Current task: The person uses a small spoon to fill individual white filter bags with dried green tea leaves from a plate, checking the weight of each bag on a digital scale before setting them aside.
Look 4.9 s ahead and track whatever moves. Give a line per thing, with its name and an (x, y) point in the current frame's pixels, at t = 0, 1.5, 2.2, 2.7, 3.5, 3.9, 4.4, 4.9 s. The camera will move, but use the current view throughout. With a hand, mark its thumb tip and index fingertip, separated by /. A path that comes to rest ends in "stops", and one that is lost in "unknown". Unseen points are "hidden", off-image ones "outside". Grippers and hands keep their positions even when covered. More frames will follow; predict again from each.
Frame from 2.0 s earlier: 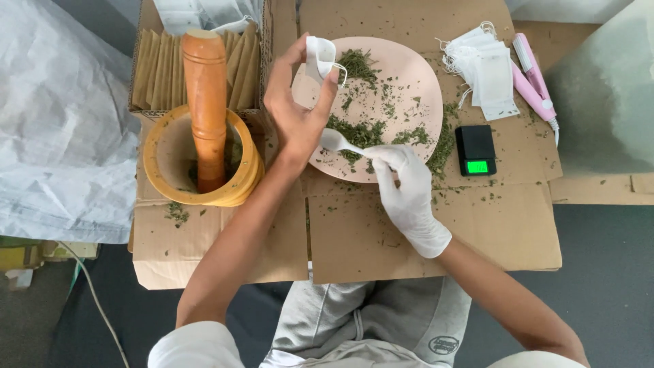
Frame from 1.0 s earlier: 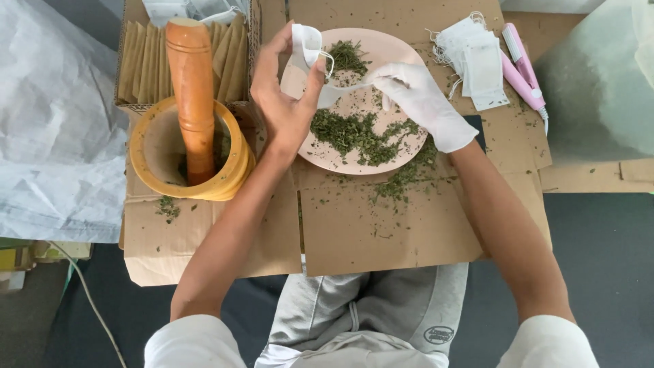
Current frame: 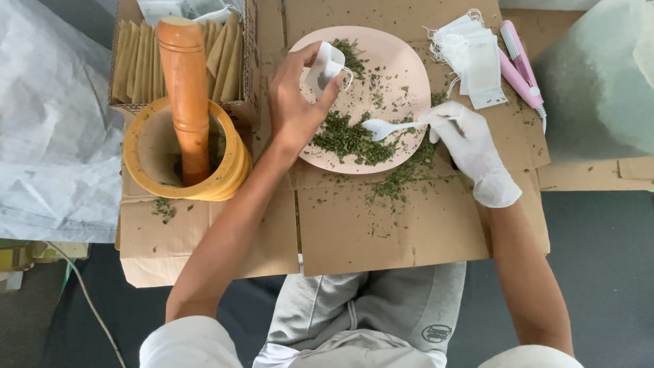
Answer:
white plastic spoon: (399, 126) (390, 69) (371, 111) (375, 109) (394, 125) (378, 118) (420, 89) (399, 95)
white drawstring filter bag: (325, 67) (344, 90) (321, 64) (317, 65) (318, 66) (325, 70) (346, 91) (347, 92)
left hand: (342, 74)/(319, 45) (359, 100)/(350, 66) (338, 71)/(314, 41) (336, 72)/(310, 41) (336, 71)/(312, 42) (342, 76)/(319, 45) (362, 107)/(352, 68) (362, 111)/(354, 72)
right hand: (433, 117)/(421, 119) (412, 51)/(405, 57) (408, 95)/(398, 93) (416, 93)/(403, 90) (418, 97)/(412, 104) (408, 96)/(402, 103) (470, 83)/(450, 85) (426, 104)/(418, 102)

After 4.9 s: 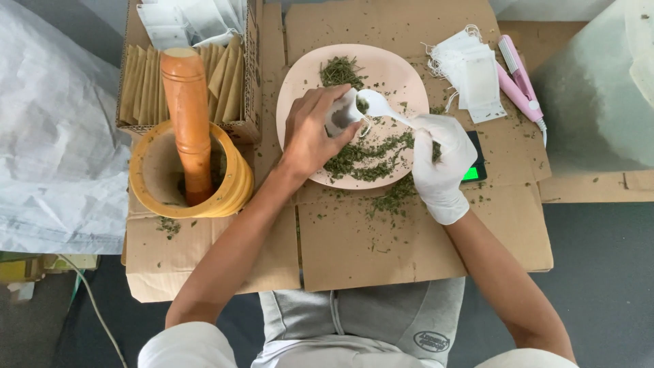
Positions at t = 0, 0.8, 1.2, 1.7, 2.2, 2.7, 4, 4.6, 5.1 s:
white plastic spoon: (393, 114) (362, 138) (374, 129) (386, 122) (368, 134) (415, 103) (354, 151) stops
white drawstring filter bag: (344, 110) (321, 88) (319, 87) (318, 86) (318, 87) (342, 110) (336, 90) (346, 91) (359, 97)
left hand: (359, 128)/(351, 91) (338, 94)/(314, 66) (337, 93)/(312, 65) (337, 92)/(311, 63) (337, 92)/(312, 64) (361, 128)/(351, 88) (345, 100)/(329, 70) (345, 96)/(336, 74) (343, 98)/(348, 93)
right hand: (421, 123)/(413, 121) (393, 129)/(381, 128) (408, 121)/(397, 115) (421, 111)/(406, 111) (400, 119)/(387, 121) (470, 102)/(448, 103) (362, 156)/(374, 124) (354, 105)/(364, 103) (377, 101)/(381, 97)

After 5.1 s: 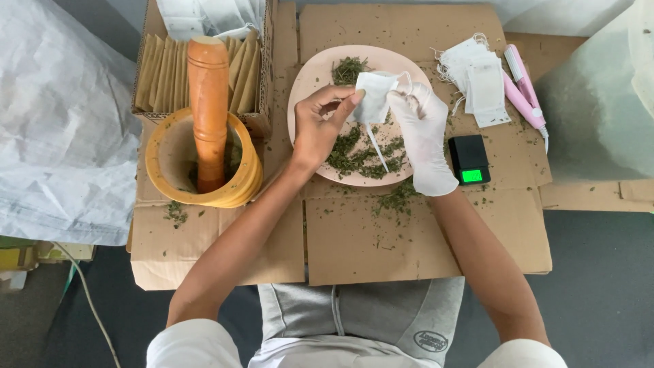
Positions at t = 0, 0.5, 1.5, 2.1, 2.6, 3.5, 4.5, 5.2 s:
white plastic spoon: (373, 140) (373, 140) (373, 140) (373, 140) (373, 140) (394, 102) (386, 110) (391, 99)
white drawstring filter bag: (374, 96) (375, 103) (374, 104) (373, 103) (370, 106) (349, 92) (357, 110) (358, 89)
left hand: (360, 95)/(365, 91) (361, 99)/(368, 96) (382, 121)/(380, 103) (361, 102)/(366, 118) (360, 100)/(368, 104) (331, 79)/(338, 80) (353, 96)/(353, 103) (345, 87)/(347, 81)
right hand: (389, 101)/(394, 97) (391, 101)/(396, 101) (391, 105)/(395, 100) (389, 103)/(394, 98) (377, 108)/(385, 103) (394, 101)/(395, 108) stops

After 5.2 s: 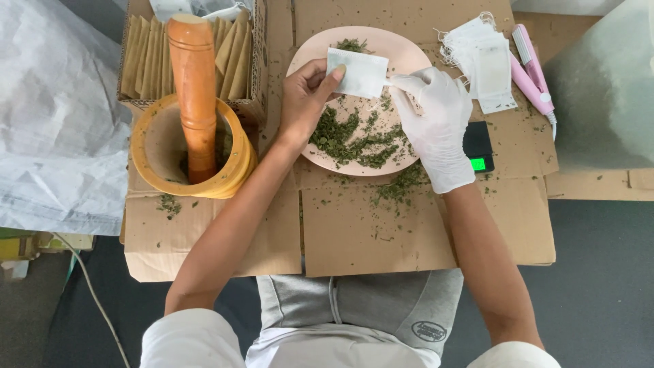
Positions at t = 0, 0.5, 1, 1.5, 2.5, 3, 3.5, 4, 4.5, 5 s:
white plastic spoon: (388, 83) (388, 82) (387, 85) (383, 89) (396, 80) (403, 72) (401, 76) (400, 76) stops
white drawstring filter bag: (357, 74) (351, 72) (355, 79) (347, 77) (333, 64) (335, 64) (337, 62) (336, 64) (332, 62) (336, 66)
left hand: (342, 71)/(345, 64) (337, 69)/(340, 62) (340, 69)/(343, 69) (333, 66)/(338, 69) (314, 57)/(319, 56) (316, 58)/(320, 57) (317, 58)/(323, 56) (317, 60)/(322, 60) (312, 59)/(317, 58) (316, 61)/(322, 61)
right hand: (396, 85)/(391, 76) (397, 84)/(393, 77) (388, 90)/(386, 87) (386, 89)/(386, 84) (403, 83)/(405, 79) (414, 77)/(416, 73) (411, 77)/(413, 78) (409, 79)/(413, 80) stops

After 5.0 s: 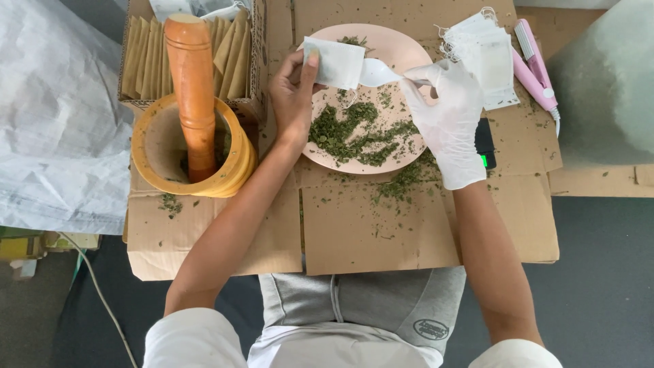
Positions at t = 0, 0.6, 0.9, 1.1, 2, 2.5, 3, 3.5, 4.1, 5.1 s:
white plastic spoon: (394, 77) (388, 78) (384, 82) (380, 87) (391, 84) (370, 107) stops
white drawstring filter bag: (333, 63) (354, 69) (353, 75) (348, 75) (330, 59) (364, 50) (357, 71) (366, 72) (377, 72) (501, 123)
left hand: (313, 59)/(319, 59) (335, 67)/(342, 66) (333, 67)/(340, 69) (327, 64)/(335, 67) (306, 54)/(315, 54) (358, 85)/(357, 73) (378, 99)/(379, 97) (374, 92)/(377, 68) (365, 90)/(371, 90) (494, 110)/(470, 118)
right hand: (404, 77)/(406, 75) (392, 83)/(392, 77) (387, 87)/(384, 83) (384, 87)/(385, 84) (397, 87)/(398, 85) (385, 87)/(389, 73) (376, 97)/(379, 91) (382, 95)/(388, 87) (388, 85)/(393, 80) (517, 137)/(540, 117)

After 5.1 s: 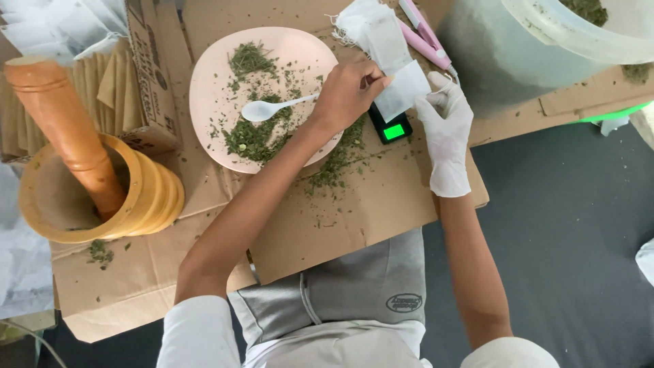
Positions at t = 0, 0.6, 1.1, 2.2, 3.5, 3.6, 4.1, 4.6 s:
white drawstring filter bag: (400, 90) (399, 101) (397, 101) (388, 54) (389, 58) stops
left hand: (389, 79)/(371, 92) (384, 83)/(383, 84) (399, 100)/(382, 94) (380, 64)/(368, 65) (382, 64)/(366, 62) (382, 64)/(366, 61) (382, 67)/(366, 63) (383, 68)/(371, 69)
right hand: (418, 98)/(432, 76) (432, 99)/(450, 85) (427, 107)/(422, 102) (440, 124)/(420, 117) (432, 141)/(419, 141) (432, 142)/(420, 143) (430, 140)/(415, 138) (432, 121)/(415, 114)

